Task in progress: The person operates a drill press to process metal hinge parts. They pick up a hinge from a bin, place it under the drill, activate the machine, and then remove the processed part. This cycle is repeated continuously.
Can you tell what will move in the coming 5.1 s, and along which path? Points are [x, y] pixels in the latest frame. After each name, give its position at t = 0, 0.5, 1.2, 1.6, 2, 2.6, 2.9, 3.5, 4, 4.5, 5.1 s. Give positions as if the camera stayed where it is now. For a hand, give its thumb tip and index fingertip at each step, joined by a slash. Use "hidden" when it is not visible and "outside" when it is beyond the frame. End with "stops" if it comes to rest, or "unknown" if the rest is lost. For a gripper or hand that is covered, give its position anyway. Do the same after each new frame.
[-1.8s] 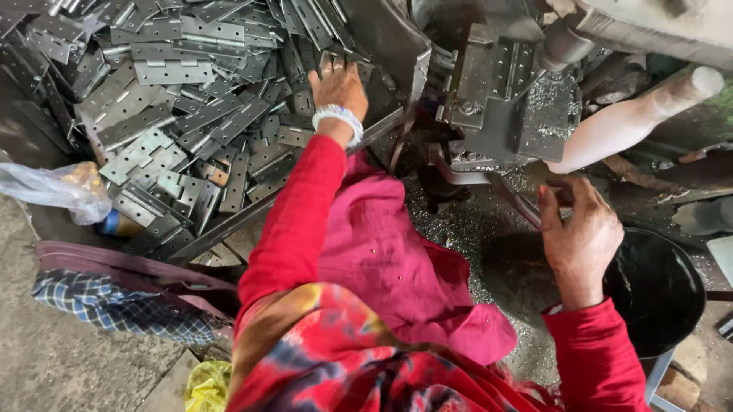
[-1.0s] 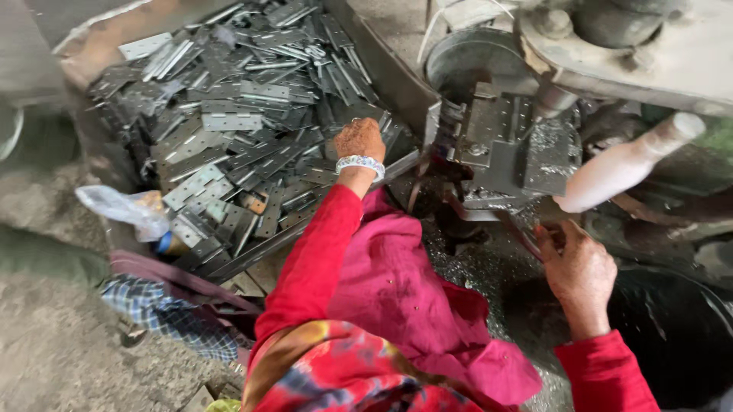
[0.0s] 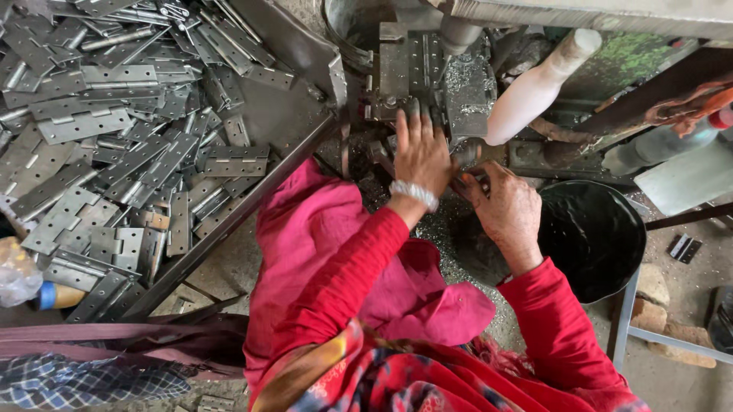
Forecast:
bent metal lever handle: [456, 185] [453, 181] [451, 199] [450, 190] [450, 185] [452, 202] [449, 190] [445, 206] [452, 199] [440, 189] [450, 182]
steel hinge: [424, 62] [424, 62] [423, 36] [423, 39] [424, 31] hidden hidden hidden hidden hidden hidden
steel hinge: [421, 112] [423, 103] [421, 87] [422, 89] [422, 78] [427, 61] [419, 68] [422, 63] [436, 44] hidden hidden
steel hinge: hidden hidden hidden hidden hidden hidden hidden hidden hidden [421, 142] [422, 114]
left hand: [468, 136]/[428, 117] [442, 139]/[444, 106] [431, 116]/[416, 97] [425, 124]/[411, 110] [433, 117]/[422, 104] [429, 113]/[423, 91] [422, 112]/[415, 96] [424, 107]/[416, 89] [431, 92]/[425, 74] [418, 150]/[425, 143] [436, 141]/[419, 122]
right hand: [465, 176]/[479, 172] [465, 177]/[483, 173] [453, 220]/[472, 209] [456, 212]/[473, 206] [458, 213]/[480, 209] [447, 220]/[465, 220] [456, 215]/[474, 212] [447, 228]/[464, 228] [448, 229]/[463, 225] [461, 179]/[472, 175] [463, 182]/[475, 178]

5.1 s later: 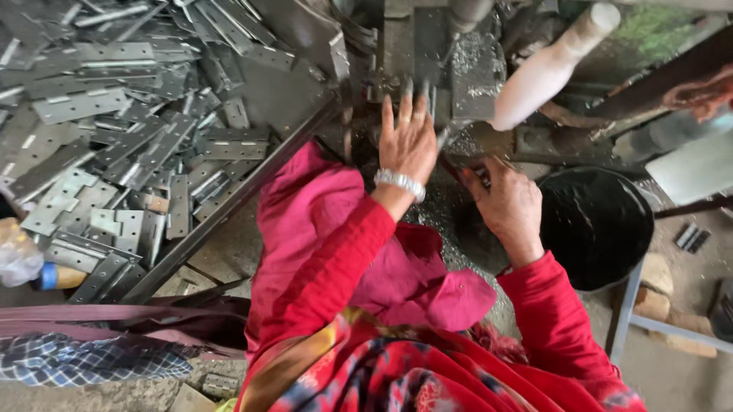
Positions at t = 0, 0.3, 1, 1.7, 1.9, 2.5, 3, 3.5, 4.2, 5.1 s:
bent metal lever handle: [454, 172] [454, 181] [455, 191] [452, 186] [451, 195] [449, 181] [448, 191] [449, 162] [440, 161] [450, 188]
steel hinge: [426, 103] [429, 78] [431, 62] [426, 56] [431, 49] [414, 53] [407, 55] [422, 51] [422, 51] [415, 38]
steel hinge: [235, 143] [235, 143] [235, 143] [235, 143] [235, 143] [235, 143] [235, 143] [250, 146] [325, 87] [415, 86]
left hand: [440, 131]/[423, 112] [437, 94]/[421, 69] [433, 103]/[423, 82] [428, 95]/[420, 82] [428, 95]/[420, 76] [422, 87]/[418, 69] [419, 97]/[419, 81] [263, 146]/[246, 119] [317, 96]/[320, 88] [425, 103]/[415, 87]
right hand: [467, 172]/[479, 168] [464, 194]/[485, 189] [449, 216]/[470, 209] [454, 210]/[471, 211] [447, 219]/[465, 213] [450, 202]/[469, 193] [452, 216]/[469, 209] [484, 161]/[497, 160] [460, 171]/[482, 167] [448, 206]/[466, 199]

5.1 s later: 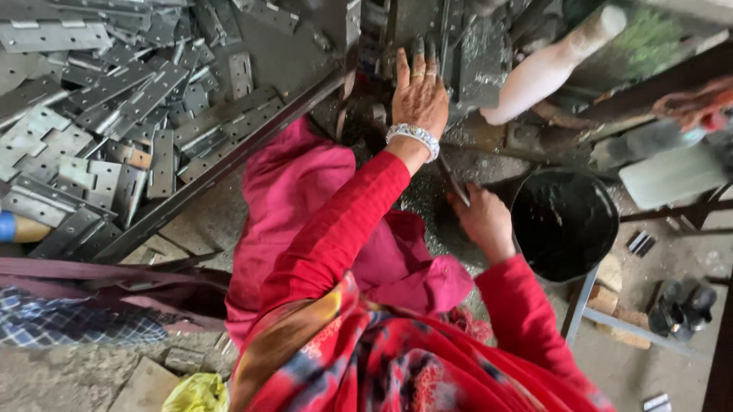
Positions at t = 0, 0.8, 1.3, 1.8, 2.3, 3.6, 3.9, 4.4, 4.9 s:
bent metal lever handle: [451, 181] [450, 176] [449, 184] [448, 183] [446, 194] [471, 174] [448, 168] [454, 186] [450, 195]
steel hinge: [438, 71] [444, 45] [446, 44] [443, 41] [448, 40] hidden hidden hidden hidden
left hand: [441, 91]/[432, 73] [438, 79]/[435, 69] [440, 91]/[437, 79] [439, 82]/[435, 66] [440, 86]/[435, 71] [456, 101]/[455, 86] [449, 112]/[430, 85] [455, 87]/[439, 66] [451, 102]/[439, 75]
right hand: [447, 199]/[465, 194] [452, 189]/[467, 196] [444, 205]/[465, 206] [449, 201]/[465, 200] [439, 216]/[456, 218] [484, 153]/[491, 150] [458, 170]/[477, 161] [449, 205]/[467, 208] [442, 213]/[460, 215]

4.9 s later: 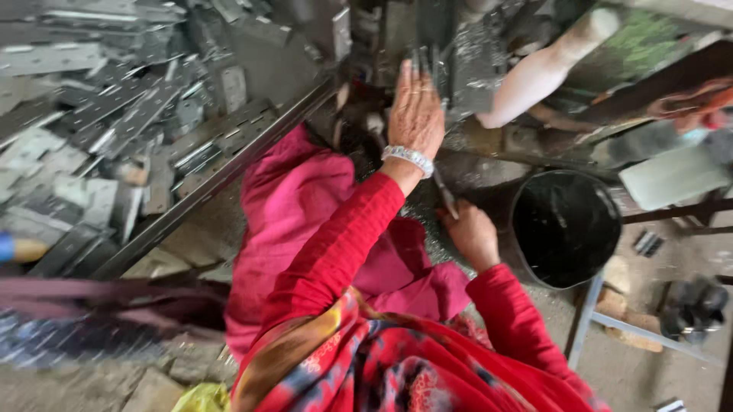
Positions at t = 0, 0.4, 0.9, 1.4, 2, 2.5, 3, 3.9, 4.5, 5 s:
bent metal lever handle: [444, 195] [440, 196] [438, 191] [443, 184] [440, 161] [445, 162] [462, 175] [462, 175] [446, 171] [441, 179]
steel hinge: [431, 69] [430, 59] [428, 47] [432, 29] [432, 34] [432, 34] [432, 34] [432, 34] [429, 27] hidden
steel hinge: hidden hidden hidden hidden hidden [276, 47] [476, 136] [434, 103] [427, 77] [429, 65]
left hand: [439, 102]/[426, 75] [429, 85]/[425, 62] [427, 84]/[425, 56] [438, 69]/[432, 50] [254, 80]/[244, 63] [293, 82]/[295, 55] [481, 131]/[470, 115] [419, 96]/[413, 67] [433, 90]/[425, 67] [427, 99]/[422, 91]
right hand: [438, 212]/[456, 213] [438, 212]/[457, 212] [438, 211]/[456, 210] [438, 207]/[456, 210] [467, 140]/[481, 141] [464, 152]/[474, 144] [475, 149]/[492, 112] [482, 149]/[500, 126] [457, 177]/[468, 162] [449, 196]/[468, 193]

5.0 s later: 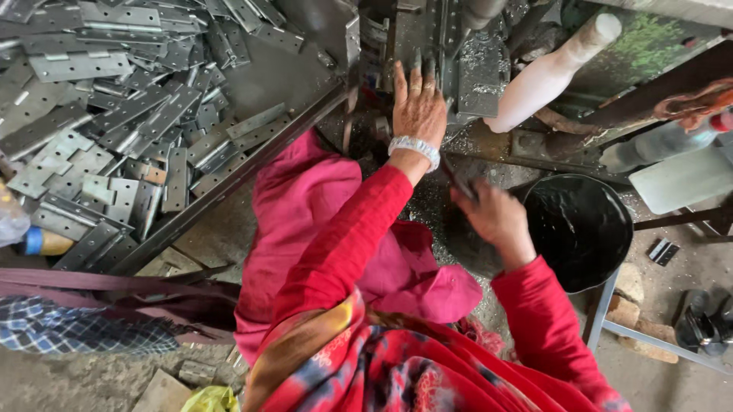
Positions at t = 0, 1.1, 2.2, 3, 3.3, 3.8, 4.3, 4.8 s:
bent metal lever handle: [450, 177] [450, 189] [468, 165] [457, 188] [456, 194] [452, 191] [455, 187] [462, 173]
steel hinge: [439, 64] [442, 30] hidden hidden hidden hidden hidden hidden
steel hinge: hidden hidden [438, 91] [447, 69] [448, 57] [449, 38] [452, 23] [455, 40]
left hand: [437, 98]/[432, 90] [443, 58]/[438, 44] [439, 117]/[439, 90] [454, 99]/[438, 78] [449, 86]/[442, 75] [447, 77]/[439, 54] [462, 72]/[441, 45] [275, 108]/[250, 96]
right hand: [459, 195]/[478, 193] [447, 206]/[468, 202] [484, 155]/[498, 153] [452, 207]/[471, 208] [452, 206]/[470, 211] [451, 209]/[472, 211] [449, 211]/[465, 210] [469, 189]/[484, 179]

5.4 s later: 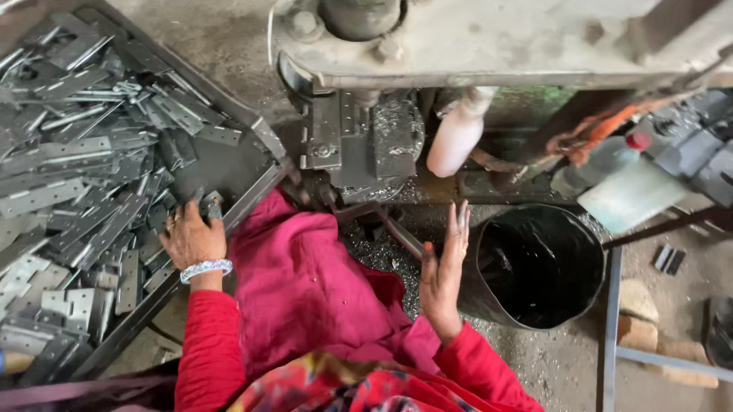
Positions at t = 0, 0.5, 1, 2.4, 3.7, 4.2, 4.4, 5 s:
bent metal lever handle: [396, 231] [396, 231] [414, 235] [395, 204] [395, 204] [395, 204] [395, 204] [376, 206]
steel hinge: [210, 208] [212, 221] [212, 217] [190, 226] [191, 239] stops
left hand: [214, 215]/[194, 208] [216, 227]/[198, 214] [211, 236]/[189, 232] [189, 244]/[180, 234] [201, 267]/[209, 253] [221, 260]/[222, 247] [217, 259]/[216, 247] [204, 270]/[200, 249]
right hand: [427, 246]/[453, 213] [445, 239]/[471, 204] [454, 239]/[453, 224] [525, 293]/[532, 292] [519, 293]/[524, 293] [536, 294]/[542, 291] [526, 300]/[527, 295] [391, 185]/[403, 181]

